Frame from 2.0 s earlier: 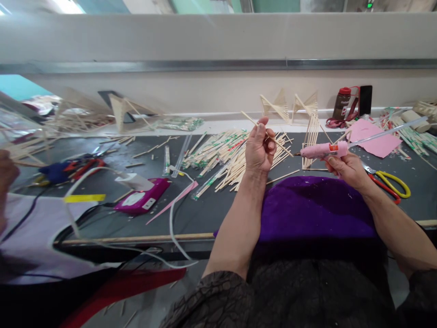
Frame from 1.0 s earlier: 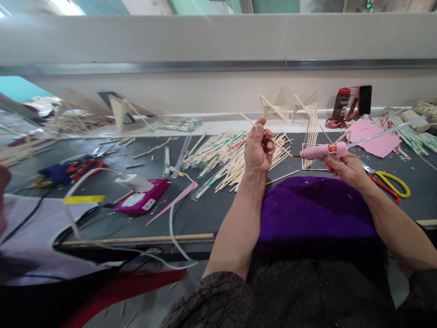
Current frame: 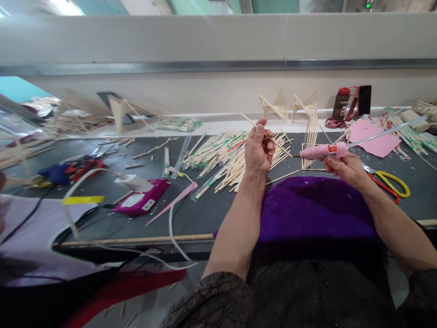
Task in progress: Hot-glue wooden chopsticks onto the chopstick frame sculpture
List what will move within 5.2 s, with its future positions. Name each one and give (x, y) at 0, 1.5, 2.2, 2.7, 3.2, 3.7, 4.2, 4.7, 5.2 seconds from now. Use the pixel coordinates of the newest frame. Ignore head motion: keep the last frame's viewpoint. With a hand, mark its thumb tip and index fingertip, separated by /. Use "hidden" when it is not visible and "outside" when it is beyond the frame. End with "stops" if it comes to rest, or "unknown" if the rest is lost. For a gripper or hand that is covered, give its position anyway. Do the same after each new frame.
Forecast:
pink hot glue gun: (327, 151) (330, 151) (328, 151) (325, 154) (408, 110) (389, 142) (390, 146) (391, 150) (391, 150)
single wooden chopstick: (266, 134) (268, 135) (268, 135) (266, 135) (269, 135) (280, 139) (297, 128) (310, 124) (312, 111)
left hand: (261, 120)/(263, 113) (264, 122)/(264, 114) (263, 122)/(267, 118) (259, 122)/(262, 123) (265, 125)/(272, 123) (274, 125)/(279, 127) (301, 117)/(302, 117) (314, 113)/(312, 107) (305, 96)/(310, 98)
right hand: (325, 159)/(329, 173) (329, 158)/(338, 175) (326, 158)/(336, 174) (322, 162)/(333, 175) (409, 112)/(403, 122) (388, 145)/(392, 150) (353, 140)/(351, 142) (311, 146)/(312, 149) (312, 122)/(318, 132)

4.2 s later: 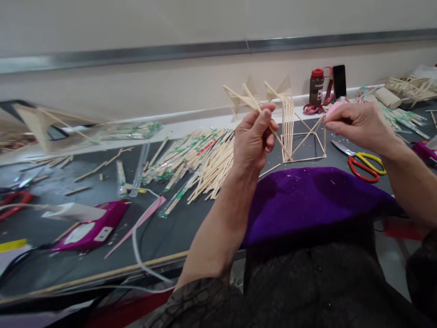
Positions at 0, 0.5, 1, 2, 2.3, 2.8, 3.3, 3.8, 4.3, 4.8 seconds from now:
single wooden chopstick: (266, 119) (281, 114) (280, 98) (285, 87) (284, 92) (298, 110) (298, 122) (294, 133) (292, 135) (291, 135)
left hand: (268, 106)/(270, 107) (283, 100)/(280, 93) (270, 81)/(276, 83) (289, 71)/(284, 83) (288, 73)/(286, 80) (284, 114)/(282, 124) (291, 121)/(290, 129) (296, 126)/(295, 133) (294, 124)/(292, 129) (294, 123)/(291, 127)
right hand: (329, 126)/(326, 128) (285, 138)/(288, 141) (282, 111)/(290, 121) (282, 87)/(288, 93) (281, 90)/(286, 91) (294, 108)/(298, 106) (293, 120)/(299, 119) (291, 130)/(298, 129) (290, 134)/(294, 134) (289, 135)/(293, 133)

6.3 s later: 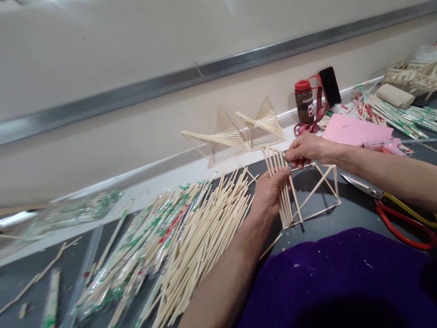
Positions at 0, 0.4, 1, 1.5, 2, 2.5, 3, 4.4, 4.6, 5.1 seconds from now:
left hand: (293, 168)/(288, 172) (293, 167)/(288, 173) (294, 168)/(288, 173) (293, 167)/(287, 173) (294, 166)/(287, 174) (293, 167)/(287, 173) (293, 166)/(285, 175) (299, 191)/(297, 185) (296, 202)/(295, 197) (298, 206)/(298, 204)
right hand: (285, 161)/(290, 163) (284, 160)/(290, 163) (284, 161)/(289, 164) (284, 161)/(289, 163) (283, 160)/(288, 162) (285, 147)/(286, 152) (282, 154)/(289, 160) (278, 153)/(287, 158) stops

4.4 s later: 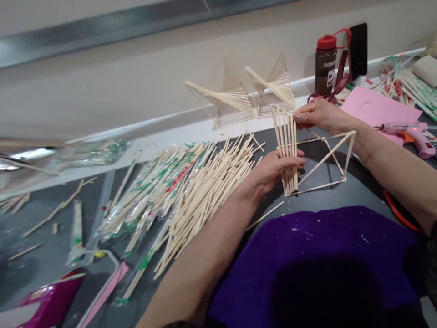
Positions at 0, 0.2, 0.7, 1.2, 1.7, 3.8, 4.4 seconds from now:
left hand: (305, 162)/(303, 157) (300, 172)/(299, 168) (302, 177)/(302, 176) stops

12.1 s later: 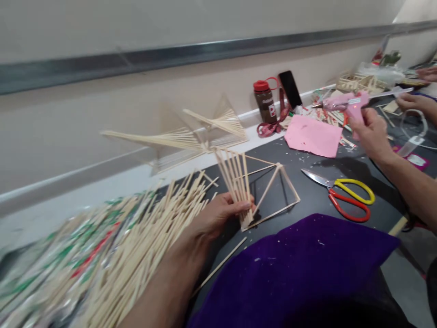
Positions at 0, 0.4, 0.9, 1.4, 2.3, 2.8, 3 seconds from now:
pink hot glue gun: (350, 104) (278, 115) (274, 123) (271, 127) (271, 127) (271, 126) (275, 121)
right hand: (346, 118)/(347, 119) (279, 132)/(284, 126) (277, 141)/(279, 136) (277, 144)/(285, 142) (276, 146)/(279, 141) (277, 146)/(281, 142) (279, 140)/(281, 138)

